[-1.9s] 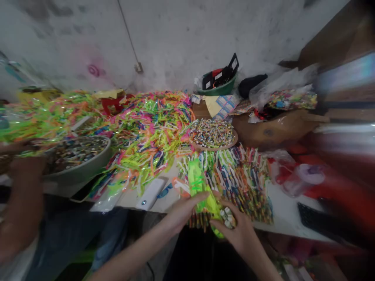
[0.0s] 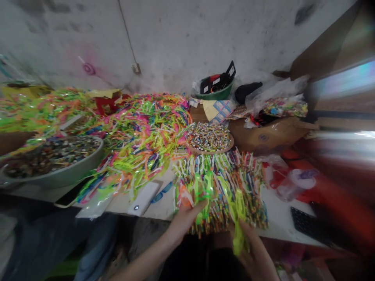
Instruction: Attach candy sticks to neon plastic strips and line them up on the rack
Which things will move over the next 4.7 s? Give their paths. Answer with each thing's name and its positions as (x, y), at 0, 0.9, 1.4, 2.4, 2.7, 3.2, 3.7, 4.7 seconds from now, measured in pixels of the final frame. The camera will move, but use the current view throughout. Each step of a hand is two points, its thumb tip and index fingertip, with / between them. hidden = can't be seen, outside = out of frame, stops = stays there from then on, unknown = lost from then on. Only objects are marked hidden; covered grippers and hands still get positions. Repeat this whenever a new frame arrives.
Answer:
bundle of neon plastic strips: (212, 199) (211, 213) (209, 222) (212, 218) (214, 237) (220, 248) (207, 248) (196, 253)
handful of candy sticks: hidden (228, 230) (231, 224) (225, 230) (229, 228) (247, 214) (234, 225) (246, 234)
left hand: (207, 199)/(208, 193) (214, 212)/(216, 206) (215, 216)/(218, 213) (218, 229)/(218, 214) (223, 251)/(227, 228) (224, 276)/(227, 257) (207, 276)/(214, 249) (198, 268)/(194, 246)

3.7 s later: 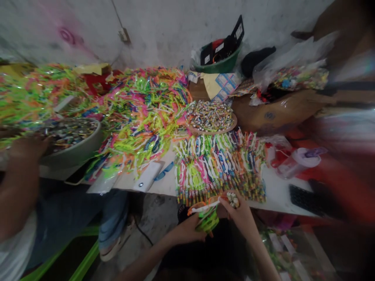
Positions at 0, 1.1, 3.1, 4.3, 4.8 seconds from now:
bundle of neon plastic strips: (207, 218) (197, 221) (198, 253) hidden hidden
handful of candy sticks: (233, 200) (244, 207) (218, 240) hidden hidden
left hand: (206, 239)/(213, 219) (199, 233)/(195, 216) (210, 260)/(207, 243) unknown
right hand: (221, 198)/(223, 196) (230, 204)/(234, 202) (207, 242)/(210, 240) unknown

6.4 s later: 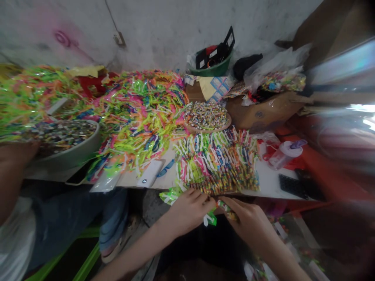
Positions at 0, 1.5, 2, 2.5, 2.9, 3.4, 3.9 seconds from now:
bundle of neon plastic strips: (206, 217) (190, 215) (198, 216) (208, 217) (217, 218) (217, 220) (222, 224)
handful of candy sticks: (227, 210) (286, 214) (276, 186) (242, 207) (247, 210) (246, 210) (245, 213)
orange strip with candy stick: hidden (278, 197) (265, 175) (263, 171) hidden hidden hidden
green strip with candy stick: hidden hidden hidden hidden (233, 204) (232, 206) (232, 212)
left hand: (204, 208)/(210, 202) (201, 209)/(200, 222) unknown
right hand: (229, 212)/(217, 200) (274, 211)/(276, 219) (266, 181)/(266, 187) (237, 209)/(237, 219) (236, 213)/(231, 203) (236, 212)/(230, 208) (235, 215)/(235, 217)

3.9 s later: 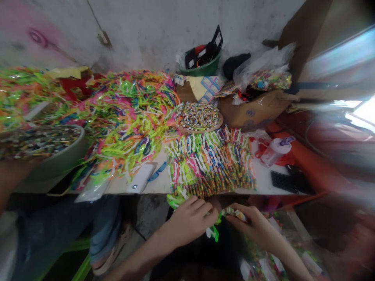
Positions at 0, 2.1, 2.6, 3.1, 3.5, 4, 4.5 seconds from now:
bundle of neon plastic strips: (212, 228) hidden hidden (203, 208) (215, 206) (218, 216) (219, 217)
handful of candy sticks: (236, 214) hidden hidden (244, 181) (244, 200) (245, 204) (240, 215)
green strip with candy stick: (220, 216) hidden (257, 164) (264, 174) stops
yellow-green strip with candy stick: hidden hidden hidden hidden (229, 196) (231, 200) (230, 210)

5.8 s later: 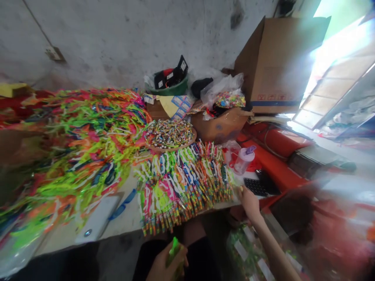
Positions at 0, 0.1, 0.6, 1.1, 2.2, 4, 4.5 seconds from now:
bundle of neon plastic strips: (175, 251) (174, 251) (186, 249) (185, 251) (189, 252) hidden hidden
yellow-green strip with candy stick: (236, 183) (233, 183) (231, 189) (231, 189) (231, 189) hidden hidden
green strip with candy stick: hidden hidden hidden hidden hidden (128, 216) (158, 209)
right hand: (237, 188)/(238, 192) (234, 191)/(234, 193) (200, 238)/(196, 231) (198, 244)/(192, 234) (206, 236)/(207, 235) (174, 138)/(176, 140) (163, 214)/(163, 206)

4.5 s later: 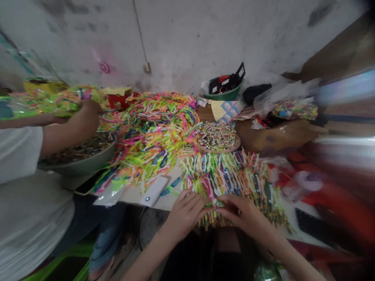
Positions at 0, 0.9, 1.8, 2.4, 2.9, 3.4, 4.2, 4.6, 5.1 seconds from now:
green strip with candy stick: (213, 203) (218, 218) (281, 205) hidden hidden hidden hidden hidden hidden
small bunch of striped candy sticks: hidden hidden hidden hidden (228, 139) (222, 155) (231, 190) (243, 222) (257, 226)
left hand: (210, 208)/(209, 203) (212, 222)/(218, 209) (216, 199)/(221, 189) (220, 147)/(219, 147) (213, 139)/(213, 137) (219, 158)/(219, 153) (218, 187)/(227, 184) (225, 218)/(238, 213) (254, 234)/(256, 222)
right hand: (218, 210)/(215, 202) (221, 225)/(215, 218) (277, 207)/(280, 212) (222, 147)/(223, 147) (226, 138)/(225, 140) (225, 157)/(221, 155) (235, 197)/(227, 190) (246, 229)/(237, 225) (264, 236)/(254, 235)

